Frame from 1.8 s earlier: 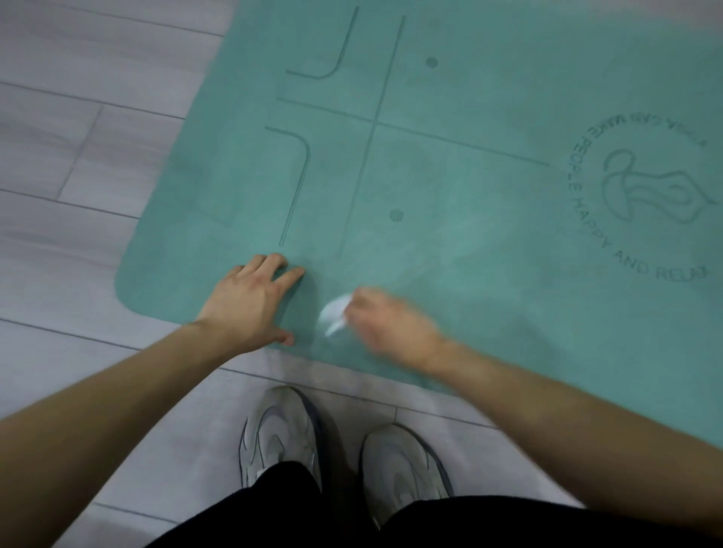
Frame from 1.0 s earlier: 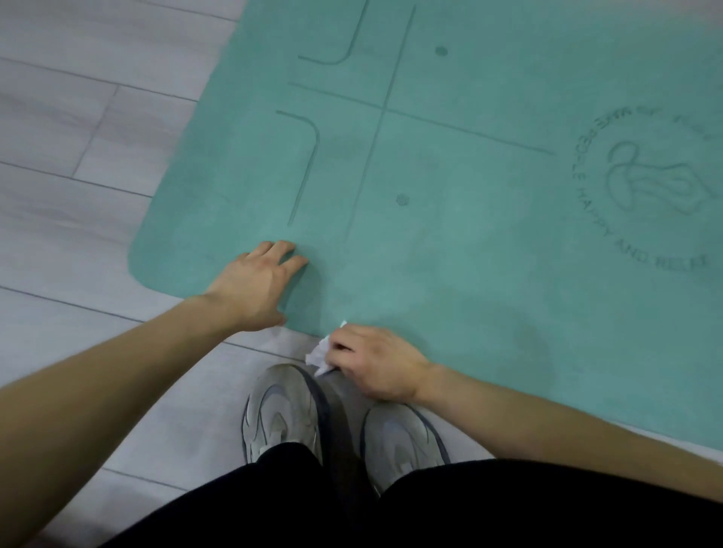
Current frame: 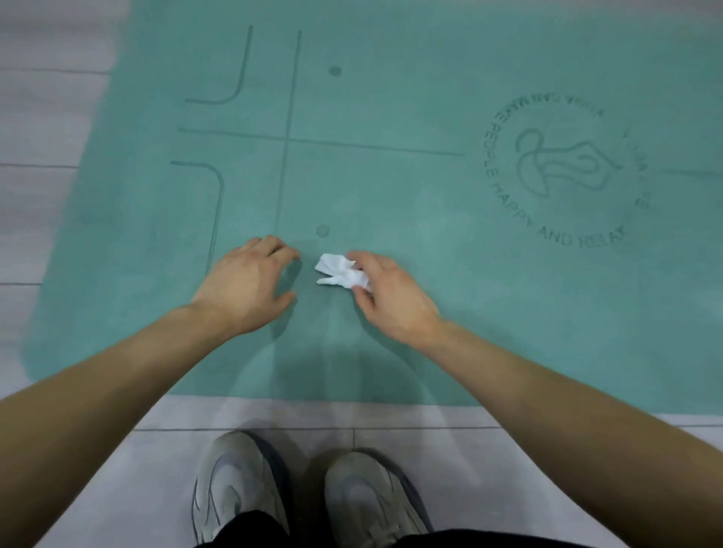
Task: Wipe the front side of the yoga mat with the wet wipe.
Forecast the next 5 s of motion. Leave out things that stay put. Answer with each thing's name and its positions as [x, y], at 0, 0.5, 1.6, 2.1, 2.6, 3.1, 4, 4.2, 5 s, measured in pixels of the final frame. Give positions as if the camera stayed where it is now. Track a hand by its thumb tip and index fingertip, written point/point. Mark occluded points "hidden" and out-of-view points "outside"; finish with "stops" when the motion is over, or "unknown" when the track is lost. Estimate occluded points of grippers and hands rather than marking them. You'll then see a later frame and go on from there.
white wet wipe: [342, 272] [379, 257] [366, 248] [362, 245] [397, 231] [361, 255] [439, 225] [396, 264] [414, 247]
left hand: [297, 295]/[299, 255] [353, 252]/[355, 252] [307, 251]/[324, 245] [323, 253]/[314, 246] [304, 226]/[276, 195] [348, 268]/[343, 247] [332, 261]/[339, 221] [340, 260]/[346, 196] [337, 265]/[355, 183]
right hand: [362, 286]/[349, 258] [390, 261]/[390, 223] [408, 229]/[407, 241] [403, 222]/[406, 240] [404, 215]/[403, 225] [387, 246]/[380, 240] [405, 269]/[418, 225] [384, 319]/[381, 269] [401, 267]/[394, 233]

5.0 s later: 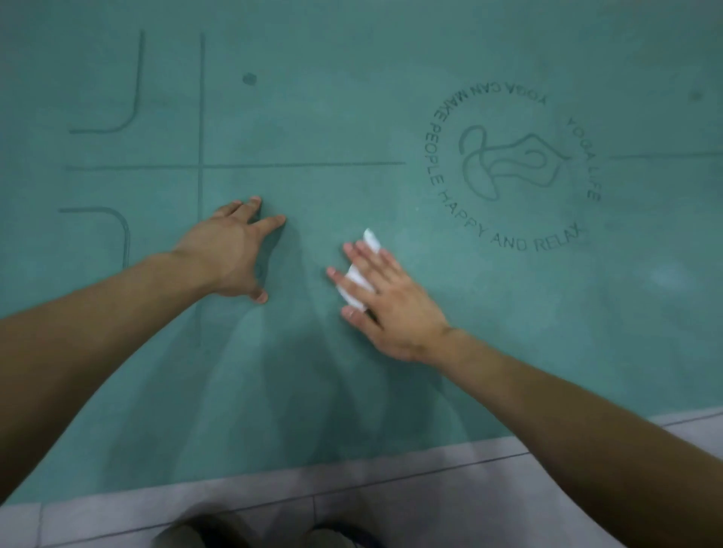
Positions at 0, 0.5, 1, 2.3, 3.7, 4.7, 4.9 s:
white wet wipe: [359, 275] [367, 235] [345, 191] [440, 175] [192, 278] [344, 349] [325, 375]
left hand: [275, 307]/[286, 209] [275, 307]/[286, 207] [276, 305]/[287, 206] [269, 300]/[278, 211] [154, 372]/[150, 347] [249, 464]/[239, 421] [239, 466]/[238, 416]
right hand: [347, 300]/[336, 261] [366, 240]/[375, 203] [346, 195]/[355, 163] [459, 189]/[465, 151] [198, 288]/[191, 248] [358, 356]/[350, 335] [343, 378]/[322, 362]

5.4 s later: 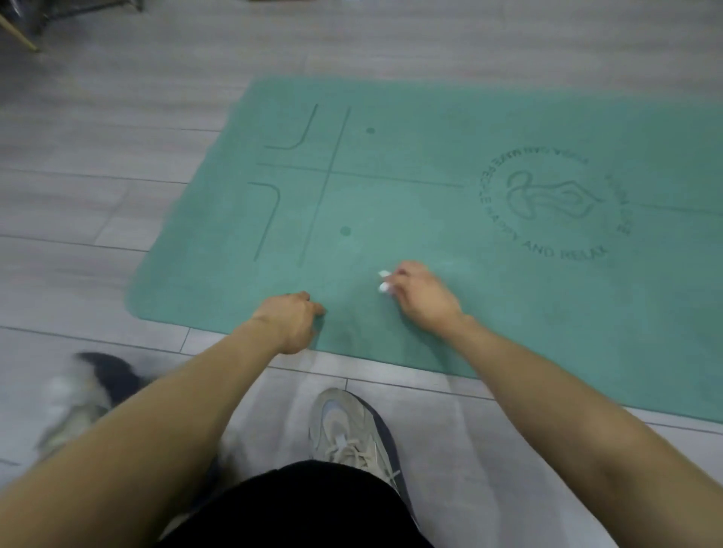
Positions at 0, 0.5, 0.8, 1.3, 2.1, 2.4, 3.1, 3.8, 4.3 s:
white wet wipe: [386, 282] [438, 258] [334, 329] [367, 333] [345, 341] [475, 347] [361, 334] [387, 357] [373, 332]
left hand: [317, 327]/[324, 311] [327, 328]/[322, 309] [324, 335]/[320, 310] [322, 345]/[321, 311] [315, 345]/[318, 309] [334, 361]/[331, 313] [316, 354]/[323, 344] [365, 344]/[372, 301] [379, 319]/[380, 285]
right hand: [393, 287]/[388, 287] [442, 261]/[438, 257] [342, 332]/[340, 331] [373, 331]/[369, 327] [352, 345]/[348, 342] [476, 349]/[473, 341] [365, 340]/[363, 335] [395, 359]/[387, 352] [387, 343]/[373, 317]

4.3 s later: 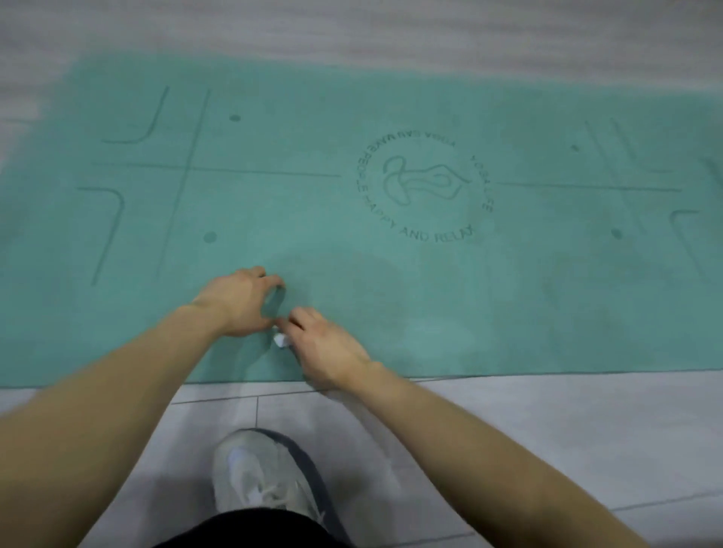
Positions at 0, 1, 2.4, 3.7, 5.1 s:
white wet wipe: [282, 338] [282, 253] [409, 184] [364, 182] [246, 321]
left hand: [285, 323]/[283, 285] [299, 239]/[304, 174] [298, 242]/[296, 172] [236, 235]/[249, 216] [208, 258]/[191, 274]
right hand: [299, 346]/[280, 322] [293, 250]/[282, 249] [420, 190]/[414, 185] [368, 188]/[362, 186] [254, 325]/[242, 319]

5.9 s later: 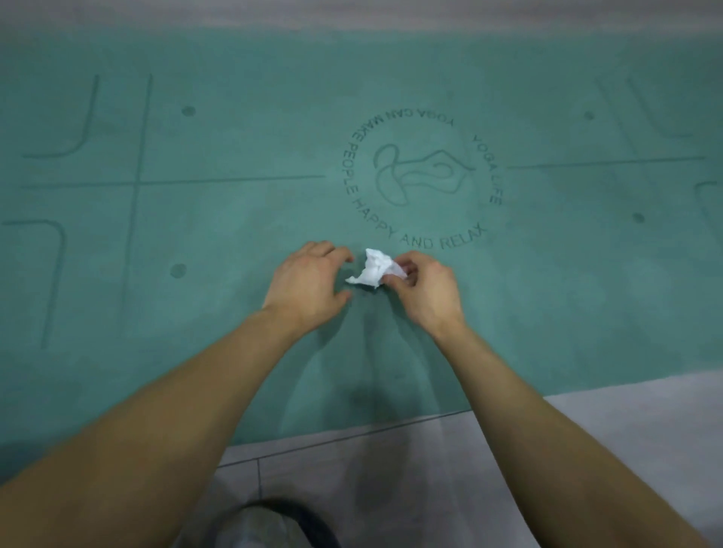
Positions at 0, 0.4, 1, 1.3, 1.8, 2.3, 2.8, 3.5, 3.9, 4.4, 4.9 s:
white wet wipe: [376, 270] [364, 300] [403, 228] [473, 194] [423, 170] [404, 175] [484, 198] [338, 212] [466, 215] [523, 221] [525, 232]
left hand: [351, 295]/[349, 265] [335, 294]/[356, 274] [344, 213]/[346, 174] [341, 219]/[345, 173] [345, 218]/[335, 171] [346, 216]/[338, 168] [342, 221]/[337, 172] [335, 241]/[337, 172] [335, 249]/[333, 182] [337, 244]/[338, 174] [330, 248]/[333, 201]
right hand: [384, 276]/[392, 270] [365, 303]/[358, 279] [360, 250]/[393, 220] [446, 201]/[476, 188] [399, 187]/[418, 163] [389, 195]/[402, 168] [455, 214]/[480, 188] [320, 246]/[329, 213] [450, 233]/[469, 213] [495, 228]/[523, 212] [490, 239]/[520, 227]

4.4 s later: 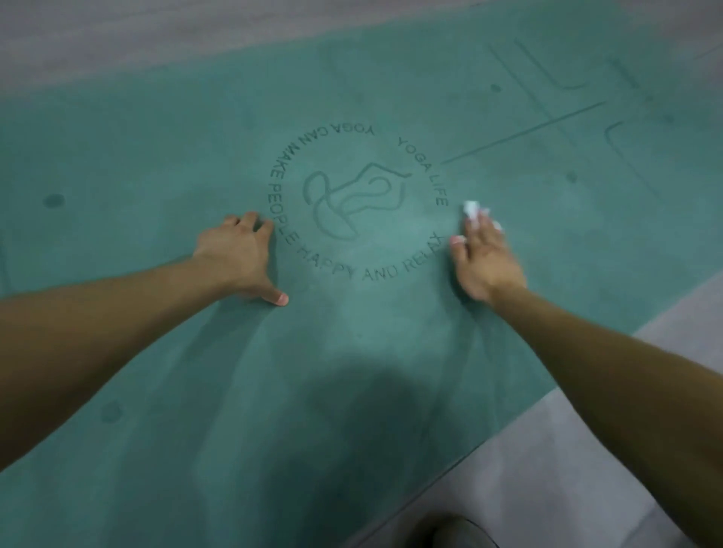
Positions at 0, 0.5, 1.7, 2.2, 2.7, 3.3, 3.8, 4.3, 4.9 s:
white wet wipe: [477, 218] [482, 227] [361, 390] [395, 407] [457, 403] [642, 343] [538, 312] [468, 308] [372, 341]
left hand: [297, 305]/[270, 223] [290, 312]/[275, 258] [320, 439]/[328, 345] [314, 440]/[327, 342] [318, 436]/[331, 339] [421, 362]/[424, 301] [453, 295]/[450, 285] [332, 290]/[334, 292] [262, 298]/[263, 282]
right hand: [453, 234]/[473, 206] [452, 245]/[474, 222] [363, 441]/[350, 387] [394, 459]/[383, 405] [452, 444]/[439, 401] [611, 357]/[619, 330] [527, 339]/[530, 301] [468, 331]/[466, 297] [384, 350]/[376, 336]

